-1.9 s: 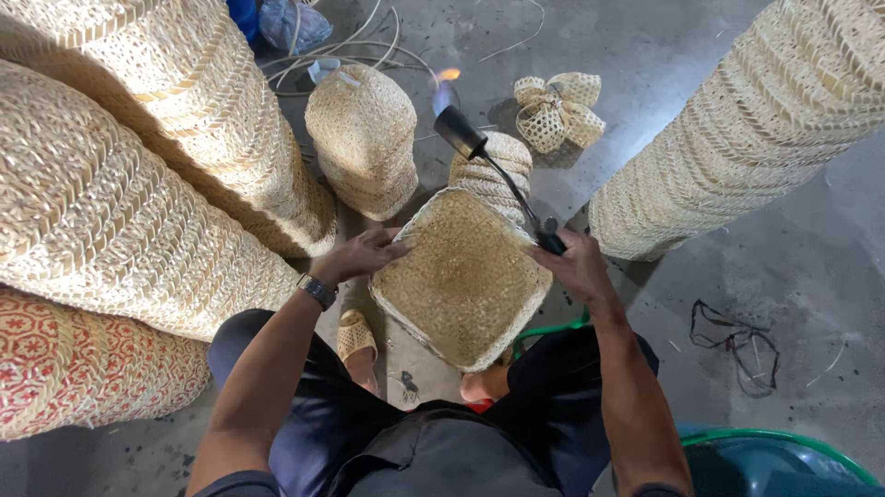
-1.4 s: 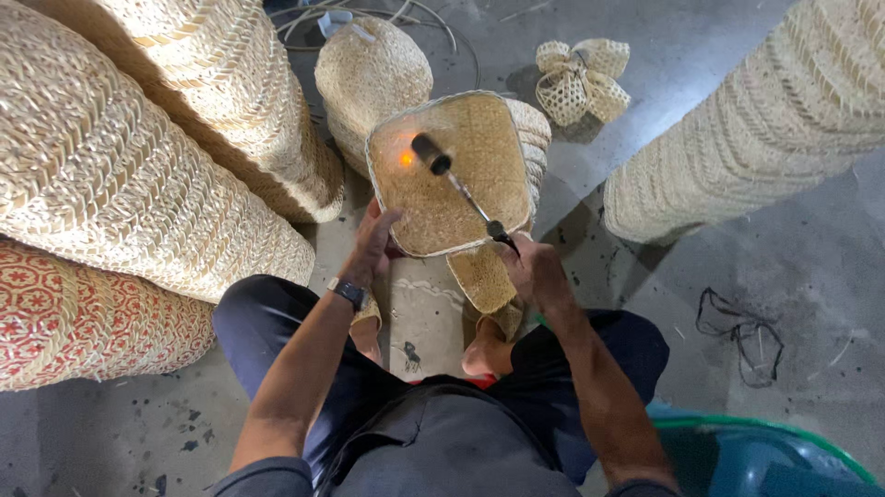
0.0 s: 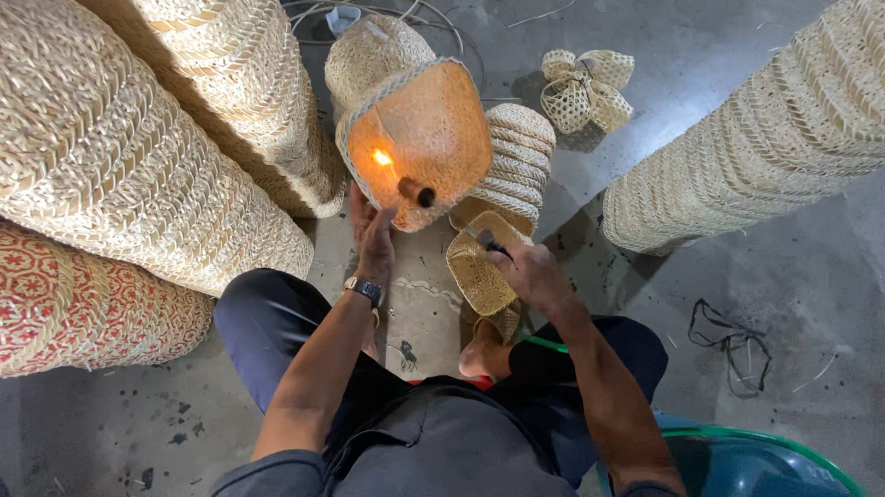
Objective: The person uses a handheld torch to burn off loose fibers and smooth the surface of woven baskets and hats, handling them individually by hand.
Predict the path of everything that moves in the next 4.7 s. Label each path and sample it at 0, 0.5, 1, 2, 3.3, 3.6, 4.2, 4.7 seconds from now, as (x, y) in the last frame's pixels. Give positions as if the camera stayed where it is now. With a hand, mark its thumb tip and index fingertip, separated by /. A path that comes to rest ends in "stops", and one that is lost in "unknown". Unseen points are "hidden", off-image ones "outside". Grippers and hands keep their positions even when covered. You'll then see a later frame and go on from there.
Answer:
handheld gas torch: (460, 224) (471, 227) (492, 228) (547, 202) (556, 215) (548, 213) (551, 207) (546, 214)
square woven basket: (415, 145) (398, 136) (388, 130) (412, 157) (441, 183) (431, 205) (407, 196) (392, 180)
left hand: (394, 209)/(361, 172) (378, 200)/(340, 173) (372, 195)/(341, 176) (355, 160)/(354, 154) (416, 155)/(428, 124) (430, 177)/(433, 167) (363, 163)/(364, 171) (318, 150)/(322, 170)
right hand: (491, 253)/(500, 253) (510, 265)/(520, 265) (529, 268)/(542, 276) (572, 245)/(579, 272) (592, 266)/(598, 297) (583, 259)/(587, 285) (584, 246)/(582, 268) (590, 251)/(592, 280)

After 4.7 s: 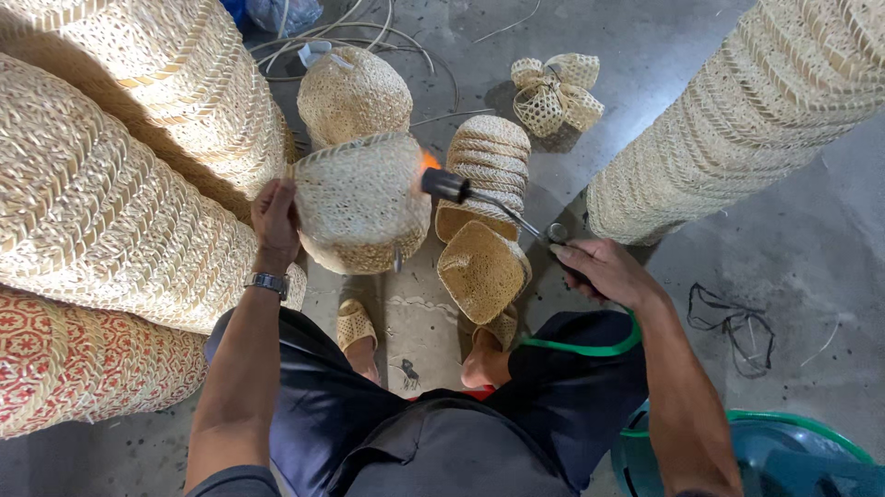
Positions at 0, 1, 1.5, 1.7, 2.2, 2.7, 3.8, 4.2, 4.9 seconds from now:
handheld gas torch: (512, 215) (526, 216) (497, 212) (501, 218) (526, 199) (518, 193) (470, 213) (503, 207) (471, 210)
square woven basket: (362, 202) (349, 184) (347, 152) (348, 159) (353, 164) (352, 177) (349, 181) (339, 170) (378, 206)
left hand: (285, 182)/(292, 200) (258, 206)/(293, 183) (281, 196)/(302, 177) (279, 191)/(297, 177) (263, 163)/(289, 151) (278, 167)/(294, 173) (295, 189)/(306, 175) (279, 187)/(293, 172) (337, 182)/(347, 177)
right hand: (559, 246)/(565, 274) (569, 248)/(571, 272) (543, 255)/(548, 280) (547, 253)/(546, 271) (565, 230)/(567, 254) (562, 225)/(561, 249) (519, 239)/(527, 264) (542, 238)/(556, 266) (520, 234)/(537, 260)

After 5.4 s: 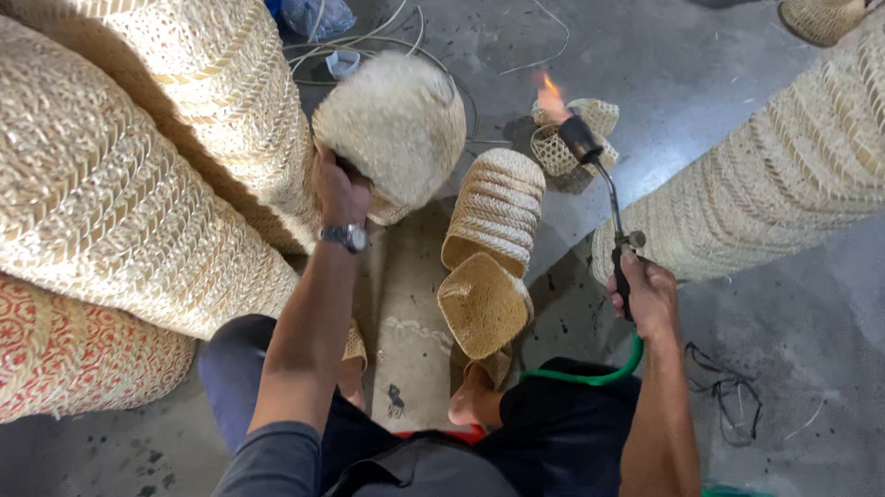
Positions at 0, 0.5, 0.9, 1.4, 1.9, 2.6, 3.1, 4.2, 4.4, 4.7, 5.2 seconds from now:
handheld gas torch: (613, 196) (598, 180) (572, 181) (568, 172) (564, 191) (558, 187) (618, 184) (643, 181) (626, 181) (596, 189) (490, 230)
square woven basket: (391, 131) (375, 74) (371, 96) stops
square woven basket: (483, 305) (483, 305) (483, 305) (479, 300) (480, 310) (471, 216) (515, 240) (519, 238) (505, 241) (484, 228) (440, 214)
left hand: (323, 144)/(336, 129) (317, 103)/(331, 96) (312, 144)/(317, 140) (488, 266)/(489, 280) (476, 296)/(474, 302) (470, 306)/(476, 296) (229, 104)/(299, 78) (317, 153)/(350, 160) (411, 244)/(410, 248) (420, 267)/(426, 257) (383, 247)/(381, 226)
right hand: (625, 251)/(614, 280) (607, 236)/(594, 251) (584, 230)/(573, 243) (573, 220)/(563, 243) (569, 233)/(563, 256) (530, 254)/(545, 269) (584, 267)/(593, 275) (594, 262)/(605, 274) (580, 263)/(590, 273) (582, 262)/(583, 271) (510, 293)/(520, 288)

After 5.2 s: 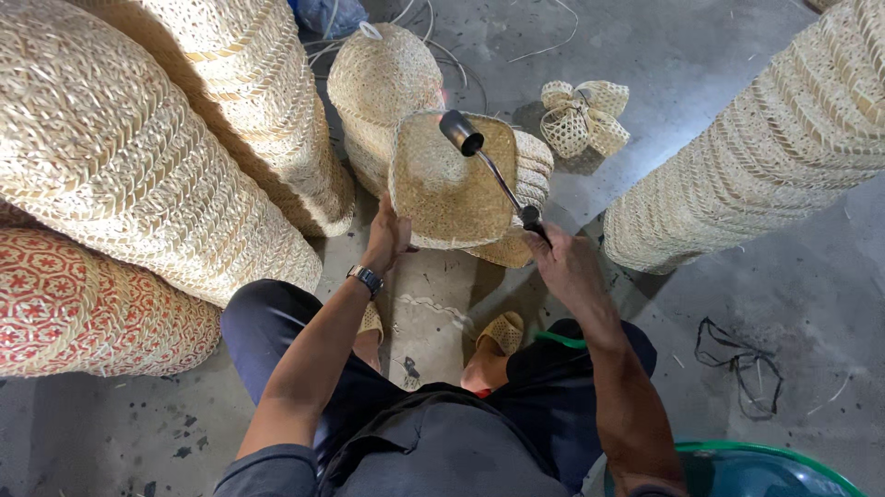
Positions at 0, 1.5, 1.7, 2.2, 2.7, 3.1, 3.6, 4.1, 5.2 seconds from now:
handheld gas torch: (501, 179) (555, 196) (547, 200) (530, 202) (532, 165) (556, 145) (501, 174) (450, 214) (441, 213)
square woven basket: (454, 181) (410, 173) (405, 169) (401, 152) (445, 189) (480, 224) (436, 218) (401, 170) (378, 152)
left hand: (401, 212)/(398, 194) (349, 206)/(337, 159) (351, 206)/(340, 165) (375, 213)/(361, 178) (442, 248)/(440, 237) (411, 255)/(410, 258) (402, 254)/(406, 246) (386, 225)/(377, 206) (378, 214)/(346, 196)
right hand: (520, 236)/(530, 234) (581, 235)/(581, 259) (573, 238)/(577, 264) (554, 246)/(555, 267) (507, 231)/(520, 243) (547, 216)/(552, 226) (516, 242)/(524, 240) (475, 259)/(487, 260) (474, 251)/(483, 249)

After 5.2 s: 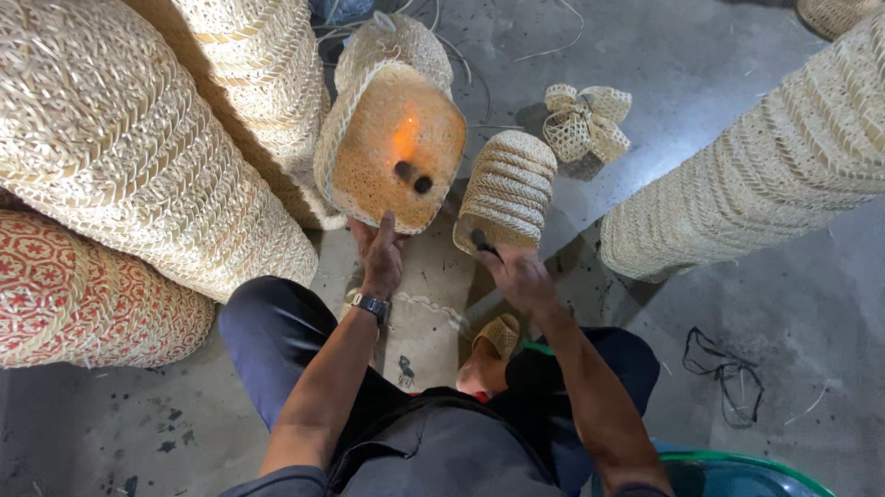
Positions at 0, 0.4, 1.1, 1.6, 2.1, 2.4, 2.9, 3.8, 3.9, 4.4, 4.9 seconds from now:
handheld gas torch: (454, 214) (487, 243) (529, 213) (536, 208) (548, 205) (558, 209) (568, 221) (583, 227) (586, 225) (567, 223) (567, 196)
square woven basket: (391, 148) (368, 129) (390, 139) (401, 160) (406, 177) (408, 170) (419, 174) (399, 164) (399, 166) (399, 173) (430, 193)
left hand: (389, 211)/(355, 191) (368, 192)/(333, 179) (356, 181)/(346, 169) (354, 171)/(352, 168) (355, 168)/(344, 173) (353, 148)/(343, 143) (402, 130)/(419, 104) (340, 145)/(331, 161) (341, 153)/(334, 168) (355, 194)/(350, 211) (402, 232)/(406, 244)
right hand: (485, 254)/(493, 252) (526, 277)/(532, 285) (558, 251)/(565, 277) (564, 248)/(572, 275) (577, 248)/(580, 275) (592, 252)/(594, 279) (608, 267)/(614, 296) (625, 272)/(620, 293) (622, 270)/(618, 295) (601, 268)/(606, 298) (571, 262)/(569, 272)

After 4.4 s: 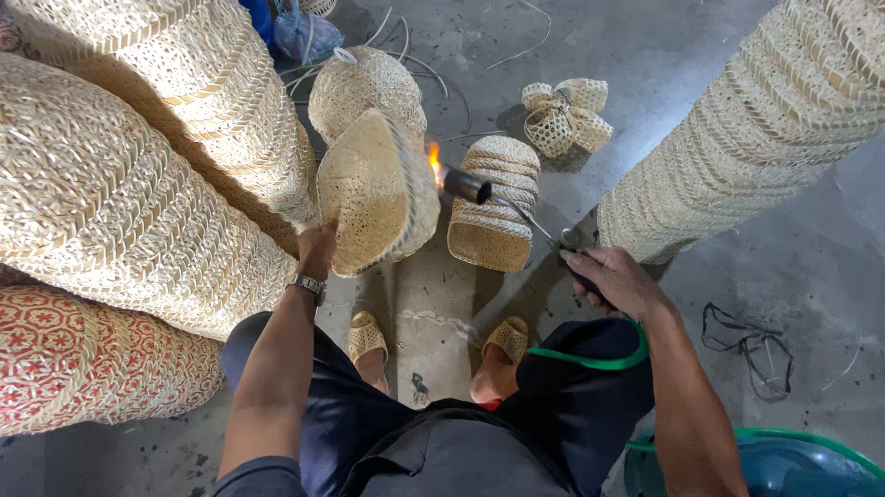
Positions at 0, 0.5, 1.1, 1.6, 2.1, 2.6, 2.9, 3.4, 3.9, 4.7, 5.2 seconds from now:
handheld gas torch: (531, 221) (529, 194) (499, 194) (499, 215) (465, 248) (476, 269) (503, 242) (534, 231) (543, 235) (495, 247) (534, 222)
square woven basket: (376, 193) (409, 208) (436, 306) (423, 247) (390, 209) (356, 198) (356, 184) (344, 177) (346, 190) (357, 188) (357, 200)
left hand: (335, 219)/(334, 236) (387, 249)/(393, 261) (414, 269)/(426, 255) (395, 233)/(407, 234) (349, 215)/(368, 217) (304, 227)/(323, 208) (296, 227)/(315, 207) (258, 191)/(291, 176) (254, 172)/(279, 157) (292, 180)/(304, 195) (279, 187)/(298, 183)
right hand: (570, 260)/(580, 289) (542, 258)/(543, 268) (489, 258)/(492, 271) (526, 260)/(523, 269) (510, 287)/(511, 284) (529, 299)/(529, 304) (550, 279)/(543, 280) (588, 262)/(594, 294) (594, 252)/(602, 284) (558, 269)/(550, 273) (580, 248)/(579, 271)

